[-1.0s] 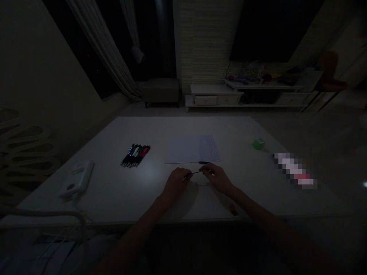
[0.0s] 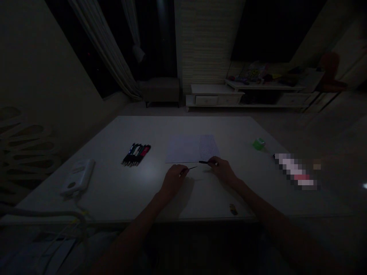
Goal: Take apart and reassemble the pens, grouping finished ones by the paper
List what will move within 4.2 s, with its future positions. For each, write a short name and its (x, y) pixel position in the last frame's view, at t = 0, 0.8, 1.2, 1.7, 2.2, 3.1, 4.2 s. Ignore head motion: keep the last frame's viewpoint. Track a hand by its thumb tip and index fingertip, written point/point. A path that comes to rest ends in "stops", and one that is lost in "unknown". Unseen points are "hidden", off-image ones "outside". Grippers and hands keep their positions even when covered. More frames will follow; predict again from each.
red and black pen: (184, 172) (184, 171) (193, 172) (196, 172) (197, 171) (197, 171) (191, 164)
black pen grip section: (205, 162) (203, 166) (196, 172) hidden hidden hidden hidden
left hand: (187, 172)/(188, 172) (187, 171)/(188, 171) (192, 175)/(193, 170) (195, 175)/(196, 173) (195, 175)/(196, 172) (196, 175)/(197, 171) (194, 164)/(196, 169)
right hand: (209, 165)/(208, 164) (209, 167)/(208, 167) (203, 172)/(201, 171) (203, 167)/(205, 176) (203, 168)/(206, 178) (203, 167)/(207, 178) (200, 169)/(199, 172)

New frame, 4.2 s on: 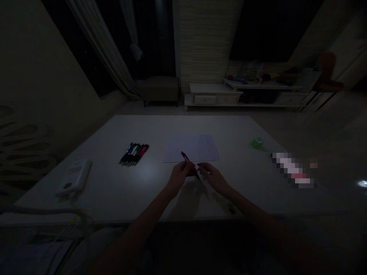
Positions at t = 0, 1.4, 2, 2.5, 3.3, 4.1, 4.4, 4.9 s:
red and black pen: (190, 164) (232, 157) (211, 149) (210, 152) (238, 149) (235, 150) stops
red and black pen: hidden hidden hidden hidden hidden (142, 153) (152, 150) (205, 160)
left hand: (194, 164)/(196, 169) (192, 176)/(193, 168) (191, 175)/(193, 167) (192, 175)/(194, 168) (191, 172)/(193, 166) (138, 160)/(138, 160) (151, 156)/(151, 159) (199, 169)/(197, 164)
right hand: (199, 169)/(198, 172) (231, 144)/(231, 154) (203, 150)/(202, 155) (205, 156)/(204, 159) (235, 153)/(238, 143) (237, 148)/(239, 146) (225, 151)/(224, 150) (204, 169)/(202, 170)

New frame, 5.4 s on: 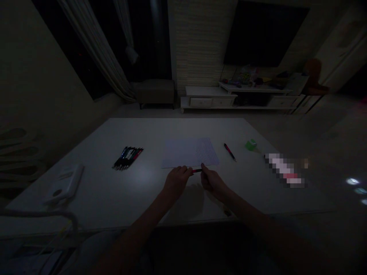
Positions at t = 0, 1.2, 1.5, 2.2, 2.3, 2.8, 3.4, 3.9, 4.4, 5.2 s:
red and black pen: (196, 170) (193, 173) (191, 173) (192, 173) (193, 174) (192, 172) (177, 172) (181, 175) (176, 174) (182, 181)
thin pen refill: hidden hidden hidden hidden hidden hidden (187, 170) (189, 173) (186, 171) (197, 177)
left hand: (191, 175)/(191, 174) (190, 175)/(189, 177) (190, 175)/(188, 177) (190, 176)/(190, 177) (190, 176)/(190, 177) (192, 176)/(194, 176) (180, 172)/(180, 176) (183, 176)/(184, 179) (178, 175)/(178, 178) (184, 182)/(185, 183)
right hand: (202, 165)/(204, 177) (197, 170)/(199, 175) (197, 172)/(197, 175) (197, 172)/(197, 174) (197, 171)/(197, 174) (197, 173)/(197, 173) (204, 169)/(204, 167) (195, 172)/(195, 171) (200, 173)/(200, 172) (205, 179)/(205, 180)

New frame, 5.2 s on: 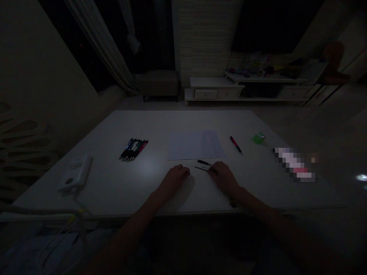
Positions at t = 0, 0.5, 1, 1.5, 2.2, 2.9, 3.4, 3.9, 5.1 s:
thin pen refill: (202, 169) (204, 167) (204, 167) (203, 167) (201, 166) (199, 169) (193, 162) (197, 165) (197, 167)
left hand: (189, 173)/(190, 175) (196, 172)/(197, 170) (154, 168)/(155, 169) (190, 172)/(190, 169) (189, 166)/(189, 166) (195, 172)/(197, 170) (188, 166)/(188, 166) (190, 168)/(190, 169) (194, 170)/(196, 169)
right hand: (210, 171)/(210, 173) (220, 162)/(219, 163) (250, 161)/(248, 160) (210, 169)/(211, 166) (208, 167)/(207, 167) (202, 170)/(201, 170) (204, 168)/(204, 168) (205, 165)/(201, 164) (200, 168)/(197, 166)

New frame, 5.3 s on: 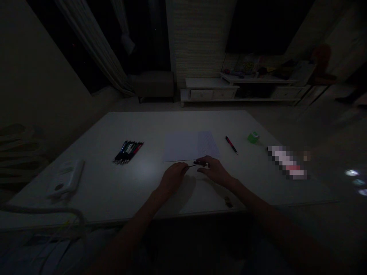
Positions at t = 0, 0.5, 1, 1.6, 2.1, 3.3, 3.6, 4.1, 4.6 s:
red and black pen: (186, 168) (180, 168) (182, 167) (184, 167) (191, 166) (192, 166) (193, 167) (194, 166) (196, 167)
right hand: (198, 169)/(196, 162) (204, 165)/(203, 164) (204, 165)/(203, 164) (202, 165)/(200, 163) (199, 166)/(198, 165) (198, 166)/(201, 172) (199, 165)/(202, 173) (200, 164)/(204, 173) (201, 164)/(205, 174)

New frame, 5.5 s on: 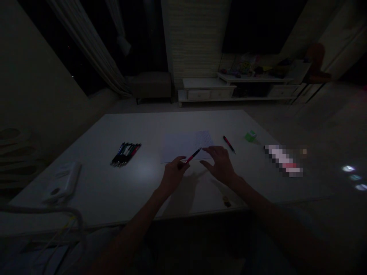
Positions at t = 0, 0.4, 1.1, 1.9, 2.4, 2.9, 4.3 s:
red and black pen: (190, 158) (195, 158) (226, 151) (213, 147) (212, 152) (210, 152) (231, 143)
left hand: (189, 166)/(188, 159) (190, 165)/(190, 158) (189, 177)/(191, 168) (189, 175)/(192, 168) (190, 176)/(192, 168) (190, 176)/(192, 169) (188, 173)/(191, 166)
right hand: (202, 161)/(203, 152) (202, 163)/(197, 158) (236, 138)/(235, 148) (203, 147)/(203, 151) (203, 155)/(203, 158) (201, 155)/(202, 158) (233, 146)/(233, 141)

